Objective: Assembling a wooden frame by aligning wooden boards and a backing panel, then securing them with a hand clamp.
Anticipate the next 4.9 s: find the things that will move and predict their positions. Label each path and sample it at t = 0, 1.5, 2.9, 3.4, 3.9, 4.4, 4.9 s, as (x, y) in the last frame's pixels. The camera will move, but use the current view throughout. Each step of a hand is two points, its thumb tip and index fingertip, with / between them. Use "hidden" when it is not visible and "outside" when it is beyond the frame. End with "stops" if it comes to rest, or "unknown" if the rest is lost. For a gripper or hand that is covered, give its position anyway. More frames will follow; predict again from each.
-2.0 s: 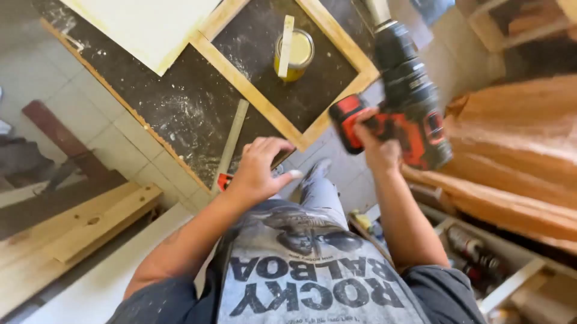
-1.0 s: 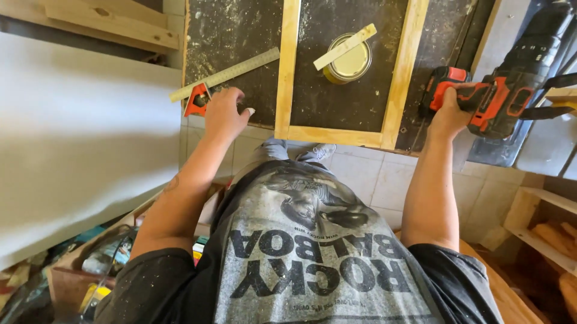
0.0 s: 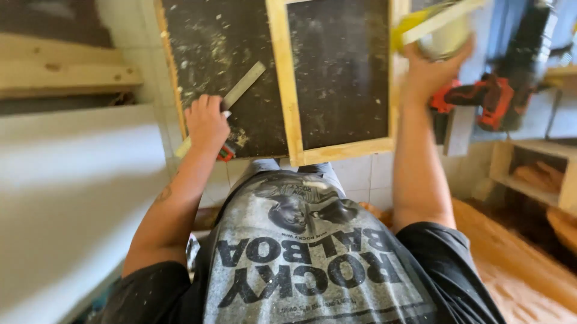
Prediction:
brown backing panel with cream side: hidden outside outside outside (78, 21) (179, 117) (354, 142)
combination square with orange head: (221, 110) (220, 141) stops
left hand: (222, 113)/(221, 105) outside unknown
right hand: (409, 40)/(471, 31) outside outside unknown

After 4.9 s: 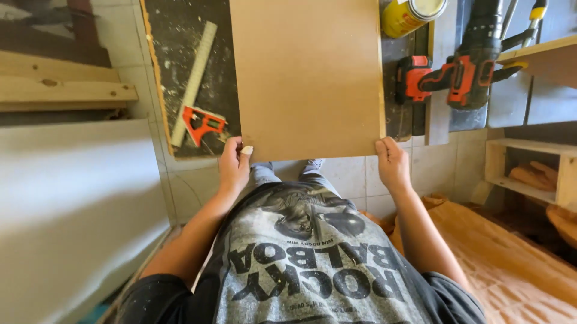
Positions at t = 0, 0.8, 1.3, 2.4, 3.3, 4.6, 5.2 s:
brown backing panel with cream side: (308, 72) (324, 103) (319, 111) (310, 86) (310, 69) (310, 58) (308, 55)
left hand: (248, 145)/(246, 140) (279, 150)/(266, 144) (266, 161)/(260, 147) (261, 159)/(254, 146) (242, 56)/(227, 43) (256, 14)/outside unknown
right hand: (381, 140)/(380, 152) (377, 143)/(391, 128) (364, 144)/(376, 129) (359, 148)/(372, 131) (362, 42)/(364, 42) (338, 99)/(344, 73) (320, 146)/(317, 132)

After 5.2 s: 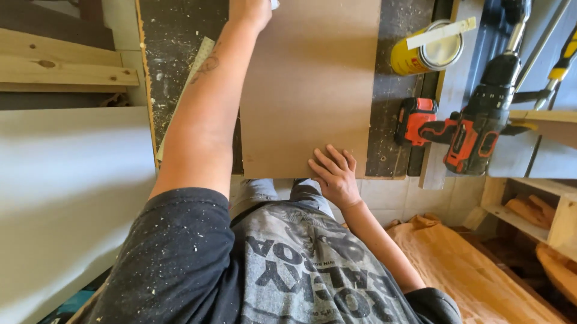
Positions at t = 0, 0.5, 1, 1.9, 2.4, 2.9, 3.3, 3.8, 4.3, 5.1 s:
brown backing panel with cream side: (308, 81) (303, 84) (305, 87) (293, 90) (299, 91) (298, 116) (302, 137) (298, 142) (301, 118) (314, 89)
right hand: (310, 176)/(308, 162) (312, 171)/(308, 158) (306, 173)/(307, 154) (354, 38)/(363, 31) (362, 36)/(368, 32) (340, 141)/(362, 117) (352, 177)/(363, 163) (352, 176)/(361, 164) (355, 138)/(370, 123) (367, 58)/(382, 42)

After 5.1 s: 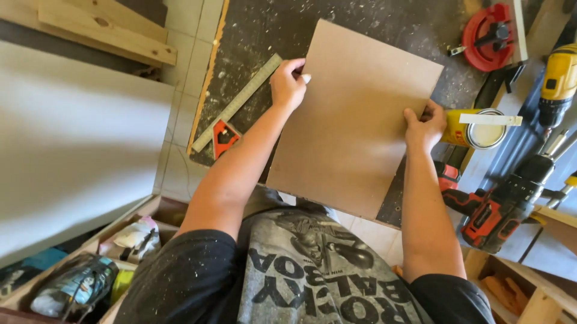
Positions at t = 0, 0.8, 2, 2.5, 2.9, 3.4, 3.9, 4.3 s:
brown backing panel with cream side: (353, 119) (348, 119) (346, 117) (343, 117) (334, 137) (325, 160) (324, 150) (345, 119)
left hand: (306, 73)/(305, 59) (313, 33)/(322, 21) (311, 33)/(317, 20) (309, 36)/(311, 16) (268, 150)/(265, 144) (268, 151)/(268, 147) (265, 168)/(253, 158) (309, 144)/(300, 107)
right hand: (409, 107)/(427, 98) (410, 88)/(441, 58) (413, 81)/(429, 66) (413, 83)/(435, 69) (373, 189)/(382, 185) (368, 192)/(371, 192) (347, 198)/(371, 182) (336, 156)/(364, 131)

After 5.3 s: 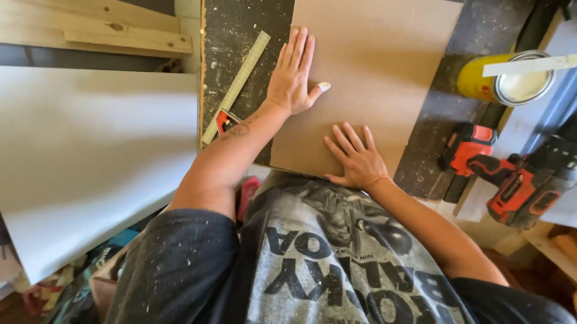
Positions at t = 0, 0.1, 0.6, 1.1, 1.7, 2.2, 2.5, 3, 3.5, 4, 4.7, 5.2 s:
brown backing panel with cream side: (356, 86) (356, 86) (356, 86) (356, 86) (356, 86) (356, 86) (360, 85) (351, 82) (358, 78) (361, 79) (347, 83) (339, 77)
left hand: (328, 80)/(311, 35) (329, 80)/(311, 36) (350, 18)/outside (435, 56)/(454, 15) (353, 75)/(342, 42) (311, 96)/(291, 67) (292, 103)/(283, 90) (279, 128)/(279, 125) (300, 29)/(298, 26) (305, 25)/(303, 20) (295, 89)/(288, 78) (275, 75)/(270, 69)
right hand: (326, 175)/(325, 135) (326, 175)/(326, 136) (325, 172)/(325, 134) (326, 170)/(327, 134) (375, 124)/(409, 102) (385, 116)/(427, 98) (400, 132)/(421, 117) (400, 151)/(415, 144) (415, 64)/(442, 51) (421, 62)/(451, 51) (401, 109)/(427, 101) (426, 102)/(434, 97)

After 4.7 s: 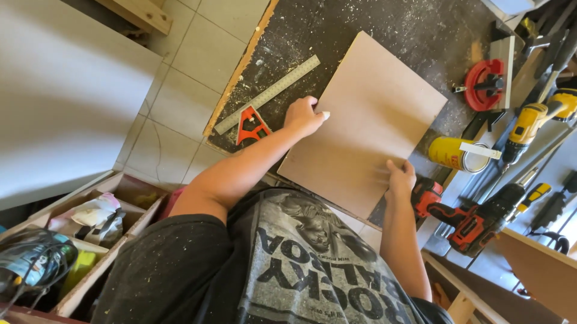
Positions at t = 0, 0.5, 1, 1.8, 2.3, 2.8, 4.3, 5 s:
brown backing panel with cream side: (362, 126) (365, 121) (403, 140) (449, 223) (467, 241) (468, 248) (418, 127) (360, 109)
rectangular wooden frame: hidden hidden (413, 104) (473, 180) (479, 191) (481, 197) hidden hidden
left hand: (327, 116)/(317, 105) (325, 98)/(315, 92) (326, 108)/(333, 82) (385, 139)/(402, 117) (388, 163)/(390, 119) (384, 147)/(391, 88) (331, 96)/(329, 89) (320, 67)/(308, 72)
right hand: (388, 160)/(404, 159) (407, 159)/(413, 157) (464, 180)/(471, 167) (536, 235)/(554, 232) (531, 256)/(549, 239) (559, 272)/(573, 239) (472, 157)/(471, 157) (405, 108)/(408, 115)

